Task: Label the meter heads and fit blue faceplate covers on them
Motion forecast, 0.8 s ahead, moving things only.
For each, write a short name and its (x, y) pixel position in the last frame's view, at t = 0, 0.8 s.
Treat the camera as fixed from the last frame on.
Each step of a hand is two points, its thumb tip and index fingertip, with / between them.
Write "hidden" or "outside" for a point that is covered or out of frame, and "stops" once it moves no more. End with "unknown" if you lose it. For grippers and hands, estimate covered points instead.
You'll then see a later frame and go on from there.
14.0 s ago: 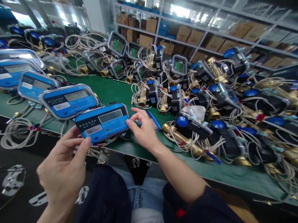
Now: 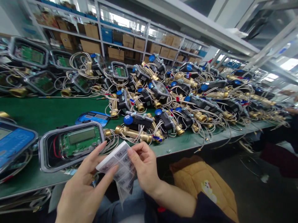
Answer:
sheet of white labels: (119, 170) (117, 180)
left hand: (114, 162)/(103, 142) (114, 164)/(112, 156)
right hand: (129, 149)/(130, 152) (122, 154)/(122, 150)

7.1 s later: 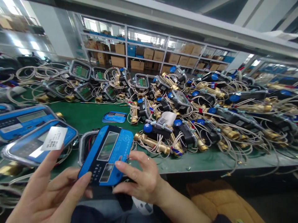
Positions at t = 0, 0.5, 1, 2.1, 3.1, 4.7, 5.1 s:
blue faceplate cover: (107, 155) (113, 168) (136, 144) (123, 150) (123, 149) (110, 144) (108, 146)
white QR code label: hidden hidden (97, 143) (111, 155) (111, 154) (97, 150) (96, 151)
right hand: (114, 196)/(119, 161) (133, 154)/(134, 150) (153, 140)/(157, 141) (143, 142)/(147, 143) (143, 142)/(147, 143) (132, 147)/(137, 149) (130, 146)/(133, 146)

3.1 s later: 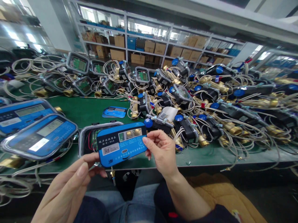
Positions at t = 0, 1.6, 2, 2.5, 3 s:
blue faceplate cover: (122, 144) (109, 139) (107, 140) (102, 141) (102, 139)
white QR code label: (110, 149) (96, 144) (95, 146) (89, 147) (90, 142)
right hand: (143, 137)/(147, 138) (131, 141)/(136, 143) (129, 140)/(133, 141) (126, 141)/(128, 145) (122, 137)/(125, 141)

